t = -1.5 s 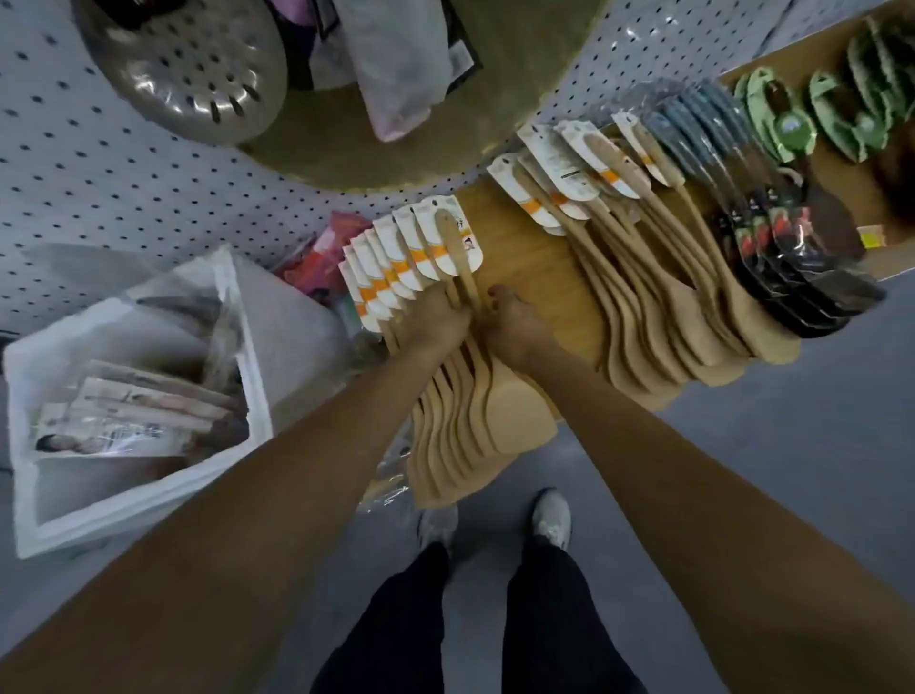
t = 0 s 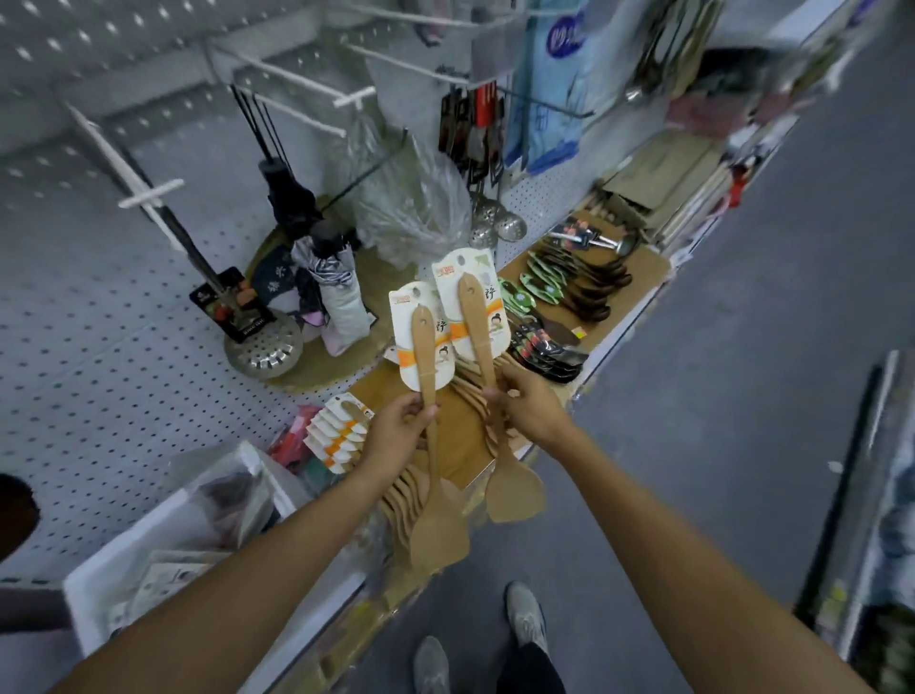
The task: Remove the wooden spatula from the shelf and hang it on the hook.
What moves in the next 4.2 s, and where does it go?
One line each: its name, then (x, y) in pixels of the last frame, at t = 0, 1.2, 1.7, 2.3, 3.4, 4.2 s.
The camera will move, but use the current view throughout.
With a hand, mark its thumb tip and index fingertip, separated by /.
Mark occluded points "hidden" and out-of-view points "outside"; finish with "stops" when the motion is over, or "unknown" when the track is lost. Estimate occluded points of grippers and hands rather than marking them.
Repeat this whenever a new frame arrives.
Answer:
wooden spatula with white and orange card: (493, 401) outside outside outside outside outside
wooden spatula with white and orange card: (432, 436) (801, 307) (867, 173) (894, 104) (873, 27) (825, 20)
left hand: (433, 407)/(438, 404) (798, 281)/(820, 283) (877, 154)/(875, 161) (899, 90)/(900, 92) (877, 22)/(875, 23) (828, 21)/(826, 18)
right hand: (485, 389)/(489, 393) outside outside outside outside (834, 8)/(840, 0)

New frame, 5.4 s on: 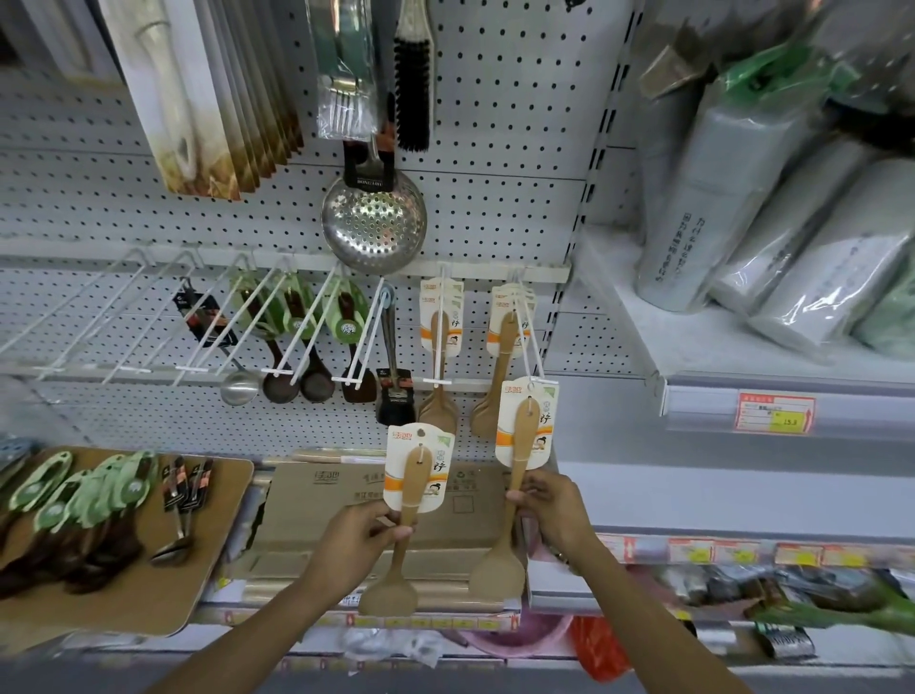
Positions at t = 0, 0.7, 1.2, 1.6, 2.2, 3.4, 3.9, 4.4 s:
wooden spatula with white and orange card: (512, 501) (498, 433) (508, 402) (508, 375) stops
wooden spatula with white and orange card: (405, 532) (390, 535) (382, 539) (406, 520) (418, 517) (423, 475) (431, 428) (429, 413)
left hand: (410, 533)/(419, 526) (395, 534)/(405, 526) (385, 536)/(393, 527) (412, 513)/(413, 511) (427, 510)/(429, 507) (414, 523)/(411, 531) (426, 456)/(428, 463) (421, 440)/(424, 454)
right hand: (508, 496)/(506, 488) (496, 421)/(500, 410) (509, 395)/(510, 389) (506, 421)/(499, 415) (417, 495)/(418, 477) (421, 450)/(418, 442) unknown

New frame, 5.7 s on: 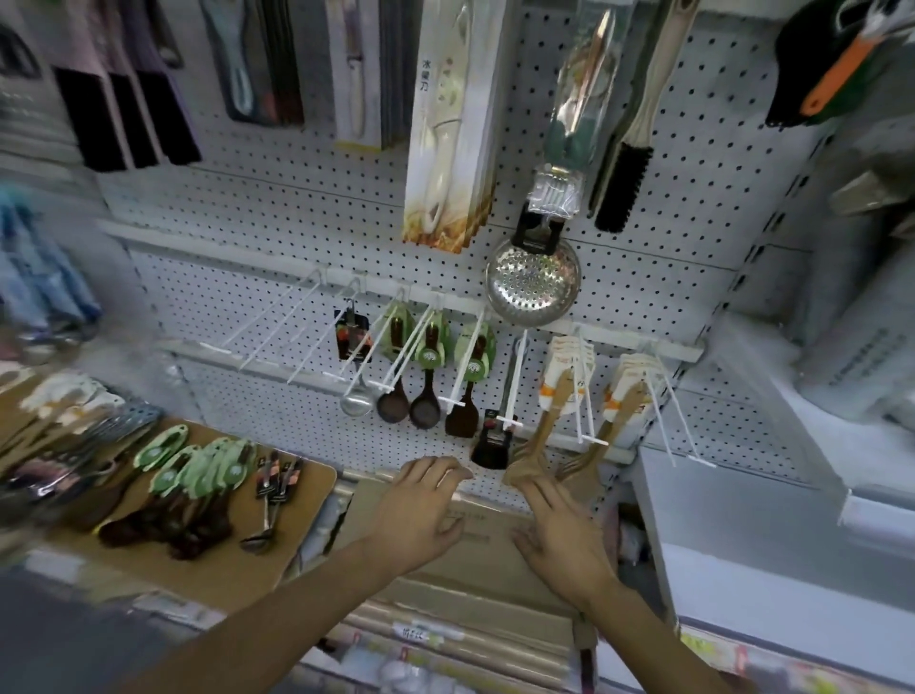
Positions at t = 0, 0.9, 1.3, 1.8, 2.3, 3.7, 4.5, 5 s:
wooden spatula with white and orange card: hidden hidden hidden hidden hidden (5, 456) outside outside
wooden spatula with white and orange card: hidden hidden hidden hidden hidden (6, 433) outside outside
left hand: (465, 523)/(468, 478) (125, 660)/(122, 595) outside outside outside (25, 422)/(17, 423) outside outside
right hand: (510, 529)/(510, 479) (221, 621)/(221, 559) outside outside outside (34, 435)/(25, 437) outside outside

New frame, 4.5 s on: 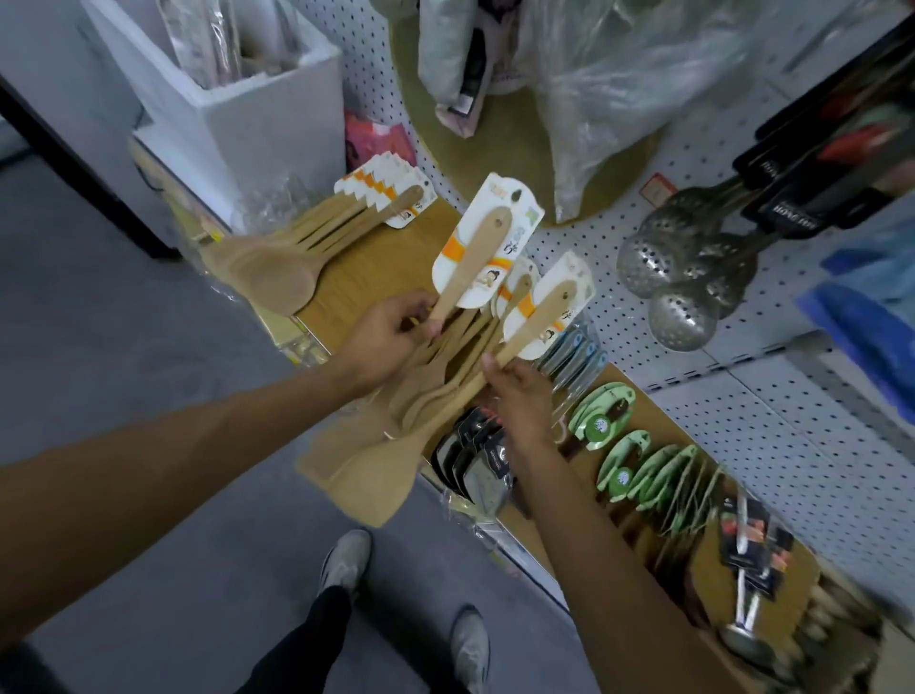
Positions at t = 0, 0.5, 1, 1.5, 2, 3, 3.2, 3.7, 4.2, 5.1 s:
wooden spatula with white and orange card: (457, 401) outside hidden hidden hidden hidden hidden hidden hidden outside
wooden spatula with white and orange card: (419, 341) (445, 596) outside hidden hidden hidden outside outside outside outside
left hand: (438, 322)/(448, 321) (514, 568)/(508, 558) outside unknown
right hand: (483, 359)/(479, 364) (620, 616)/(608, 633) outside unknown

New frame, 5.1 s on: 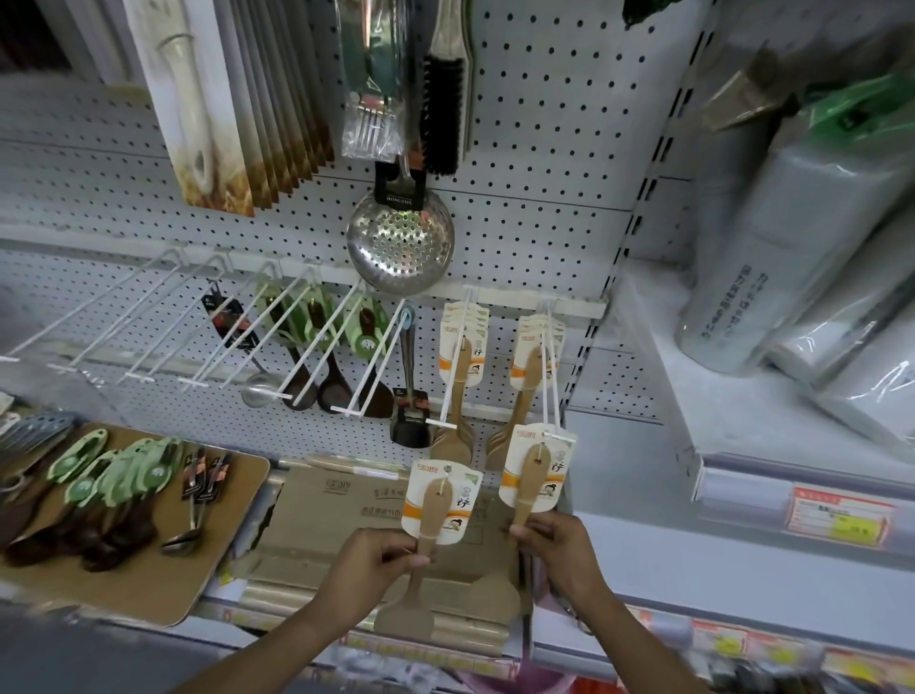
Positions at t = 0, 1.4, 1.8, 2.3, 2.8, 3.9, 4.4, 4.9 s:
wooden spatula with white and orange card: (515, 534) (535, 416) (518, 406) stops
wooden spatula with white and orange card: (422, 561) (407, 530) (434, 554) (428, 561) (419, 528) (421, 524) (434, 459) (446, 428)
left hand: (437, 561)/(436, 558) (415, 529)/(425, 526) (451, 544)/(454, 546) (437, 594)/(431, 598) (427, 561)/(412, 574) (434, 548)/(419, 558) (444, 483)/(436, 491) (446, 449)/(447, 449)
right hand: (511, 533)/(506, 519) (534, 444)/(530, 445) (439, 548)/(436, 530) (433, 546)/(432, 533) (424, 511)/(423, 497) (432, 495)/(430, 484) (444, 432)/(444, 427) (460, 418)/(461, 418)

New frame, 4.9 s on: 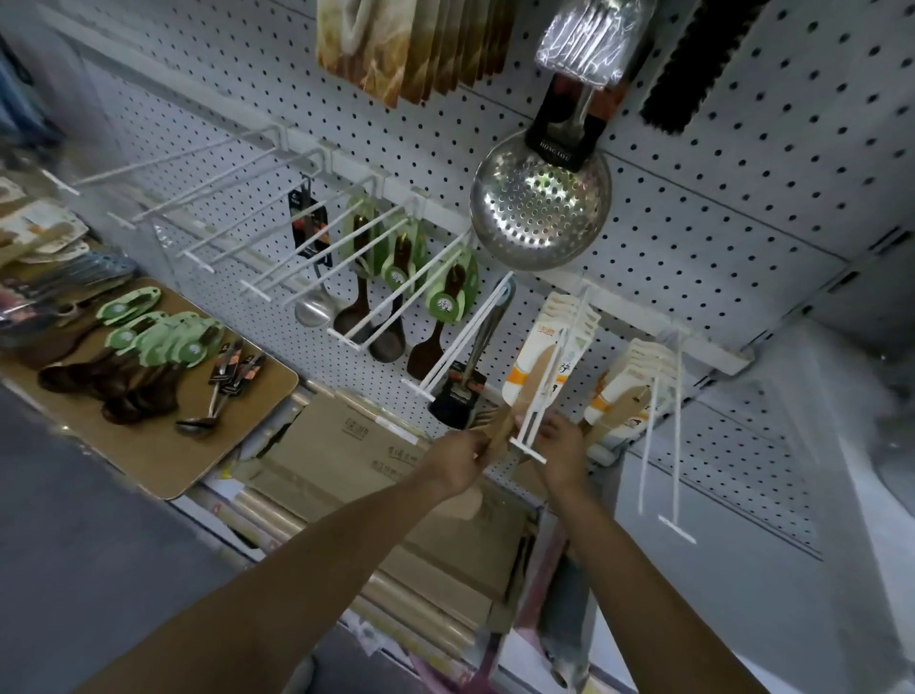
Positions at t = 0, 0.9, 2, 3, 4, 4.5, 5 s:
left hand: (491, 453)/(490, 451) (226, 539)/(233, 466) outside outside outside outside outside
right hand: (519, 426)/(521, 427) (333, 528)/(332, 470) outside outside outside outside/(11, 258) outside

